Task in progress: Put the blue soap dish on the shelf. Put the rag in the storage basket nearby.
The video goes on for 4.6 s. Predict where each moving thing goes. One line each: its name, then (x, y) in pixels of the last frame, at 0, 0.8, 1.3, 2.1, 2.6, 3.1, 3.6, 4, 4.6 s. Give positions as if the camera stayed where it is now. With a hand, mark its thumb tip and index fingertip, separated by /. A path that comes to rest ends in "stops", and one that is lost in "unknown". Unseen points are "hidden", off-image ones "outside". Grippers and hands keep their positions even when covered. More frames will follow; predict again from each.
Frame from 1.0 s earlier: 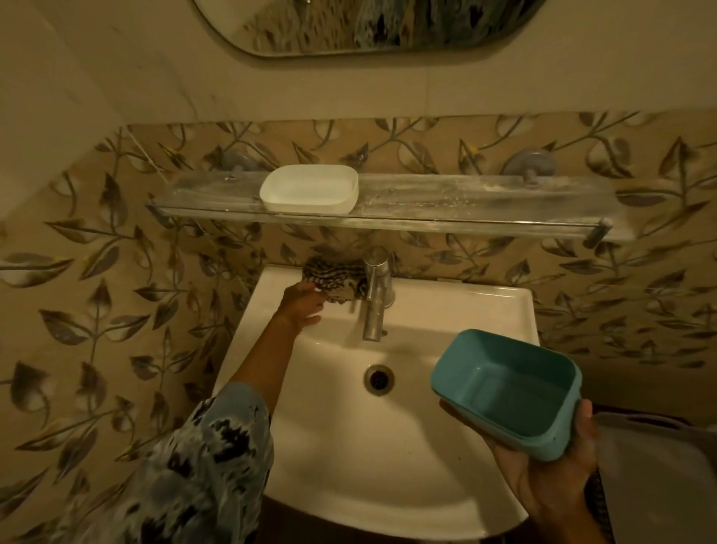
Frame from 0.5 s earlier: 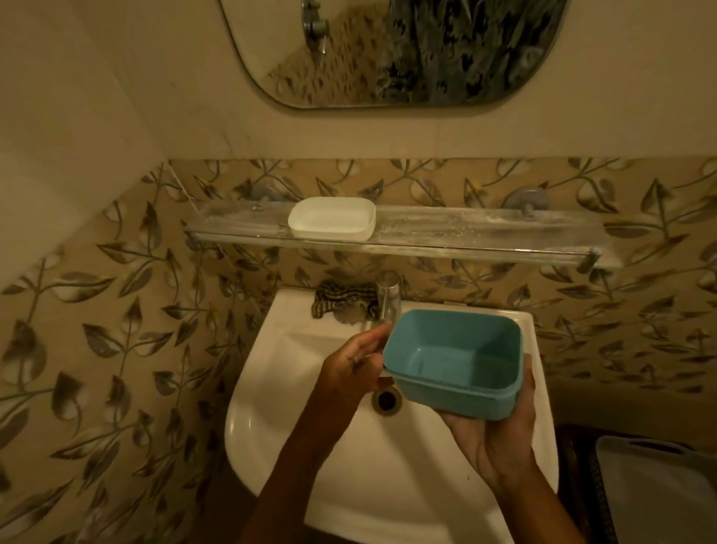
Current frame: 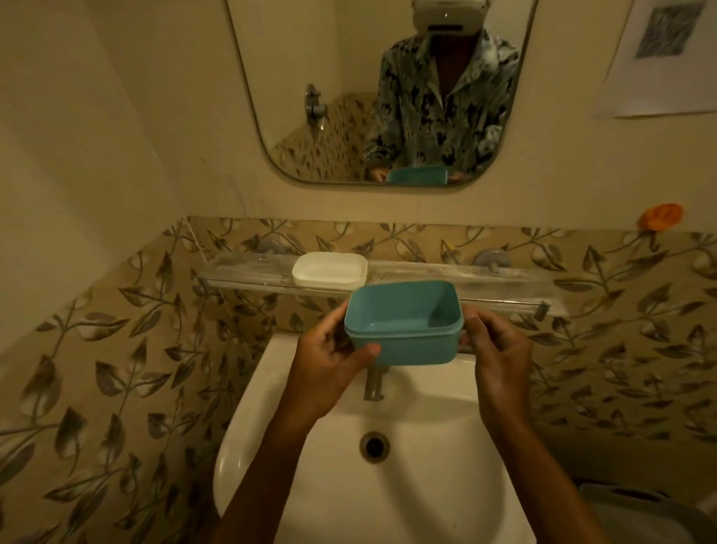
blue plastic soap dish: (404, 322) (406, 257) (405, 263) stops
checkered rag: (349, 343) (349, 343) (349, 343) (347, 342) (347, 339) (327, 400) (417, 385) (566, 451) outside
left hand: (379, 348)/(360, 298) (386, 268)/(372, 234) (384, 281)/(370, 242) (334, 352)/(333, 332) (343, 332)/(341, 330) (329, 348)/(340, 341) (424, 348)/(437, 331) (496, 345)/(522, 349) (693, 397)/(707, 396)
right hand: (466, 312)/(456, 304) (431, 275)/(439, 244) (425, 285)/(437, 253) (412, 521)/(419, 490) (392, 510)/(401, 487) (392, 376)/(379, 348) (439, 371)/(438, 373) (572, 335)/(565, 348) outside

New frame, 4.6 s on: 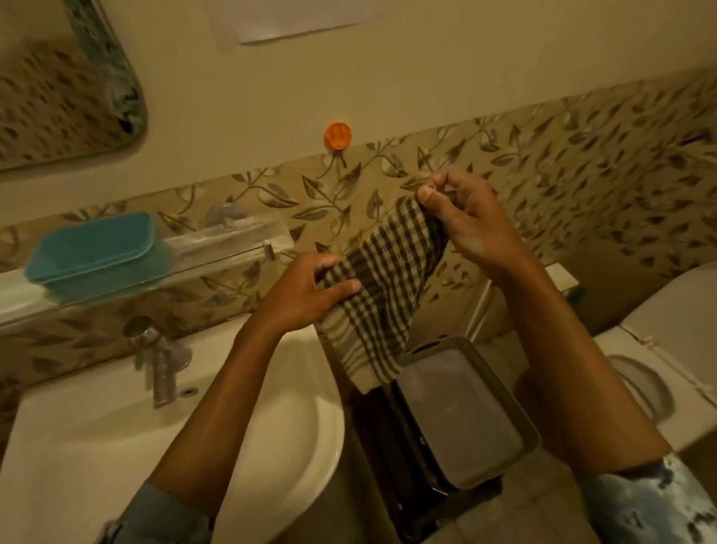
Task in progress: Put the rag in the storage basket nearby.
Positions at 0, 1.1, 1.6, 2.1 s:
checkered rag: (381, 289) (460, 330) (450, 391) (452, 403)
left hand: (360, 282)/(366, 277) (438, 333)/(426, 335) (458, 436)/(461, 431) (466, 456)/(469, 450)
right hand: (420, 190)/(420, 203) (483, 307)/(482, 308) (496, 407)/(494, 411) (504, 438)/(501, 433)

